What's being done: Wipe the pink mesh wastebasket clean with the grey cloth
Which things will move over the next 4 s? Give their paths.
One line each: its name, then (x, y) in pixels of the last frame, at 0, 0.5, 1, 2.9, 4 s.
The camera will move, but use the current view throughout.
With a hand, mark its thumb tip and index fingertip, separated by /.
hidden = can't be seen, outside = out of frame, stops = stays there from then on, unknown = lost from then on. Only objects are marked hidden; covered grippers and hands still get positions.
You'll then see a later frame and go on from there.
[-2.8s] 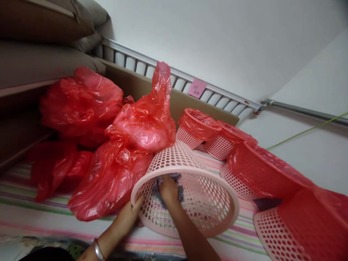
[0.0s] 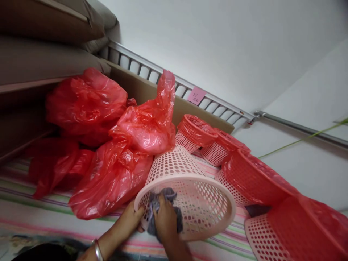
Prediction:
grey cloth: (165, 211) hidden hidden (163, 212) (169, 188)
left hand: (147, 206)/(150, 208) (149, 210)/(152, 210) (148, 200)/(147, 204) (147, 196)/(148, 200) (148, 196)/(149, 194)

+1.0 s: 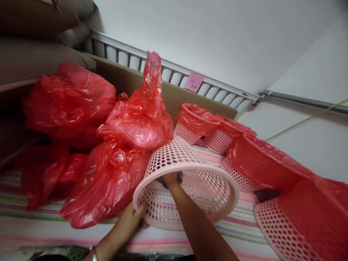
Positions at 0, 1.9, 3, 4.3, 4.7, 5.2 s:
pink mesh wastebasket: (184, 185) (186, 189) (187, 186) (189, 186) (195, 189) (194, 185)
grey cloth: hidden (166, 208) (171, 182) (174, 180) (170, 215) (174, 198)
left hand: (148, 199)/(148, 202) (147, 194)/(150, 197) (148, 195)/(150, 192) (146, 193)/(149, 190) (156, 210)/(160, 204) (157, 205)/(159, 205)

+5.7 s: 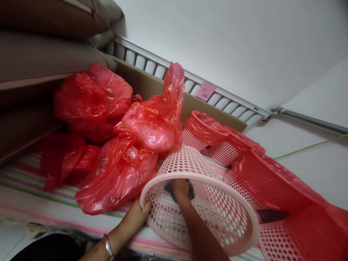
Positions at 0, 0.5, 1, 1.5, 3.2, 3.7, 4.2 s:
pink mesh wastebasket: (197, 199) (197, 198) (198, 193) (190, 193) hidden (192, 187) (190, 184)
grey cloth: (180, 189) (169, 208) (182, 184) (168, 207) (169, 212) (169, 200) (169, 190)
left hand: (153, 199)/(155, 203) (153, 201)/(156, 208) (155, 200)/(156, 204) (151, 195)/(152, 193) unknown
right hand: (174, 180)/(174, 176) (165, 201)/(165, 193) (167, 167)/(168, 163) (163, 200)/(162, 191) (163, 208)/(162, 198) unknown

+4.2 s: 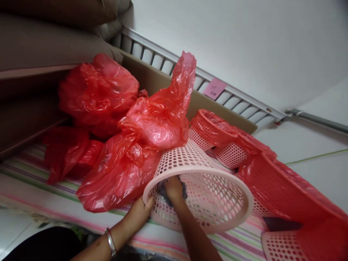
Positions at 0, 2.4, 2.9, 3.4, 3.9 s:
pink mesh wastebasket: (196, 187) (203, 193) (200, 201) (198, 194) (197, 191)
grey cloth: (172, 191) (183, 183) (175, 219) (177, 201) (178, 187)
left hand: (156, 194)/(158, 185) (162, 199)/(161, 192) (165, 199)/(164, 199) (161, 197)/(160, 196) (161, 197)/(158, 194)
right hand: (167, 178)/(167, 173) (171, 165)/(174, 162) (171, 215)/(168, 204) unknown

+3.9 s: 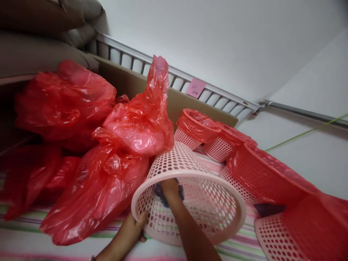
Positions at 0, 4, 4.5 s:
pink mesh wastebasket: (186, 194) (177, 193) (179, 194)
grey cloth: (169, 192) (168, 212) (167, 214)
right hand: (163, 177)/(161, 174) (161, 203)/(161, 197) (162, 204)/(161, 197)

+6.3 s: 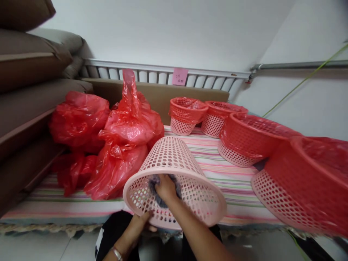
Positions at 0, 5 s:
pink mesh wastebasket: (173, 183) (184, 234)
grey cloth: (164, 189) (228, 230)
left hand: (155, 208)/(155, 206) outside/(182, 244)
right hand: (158, 182)/(158, 173) (213, 220)/(209, 201)

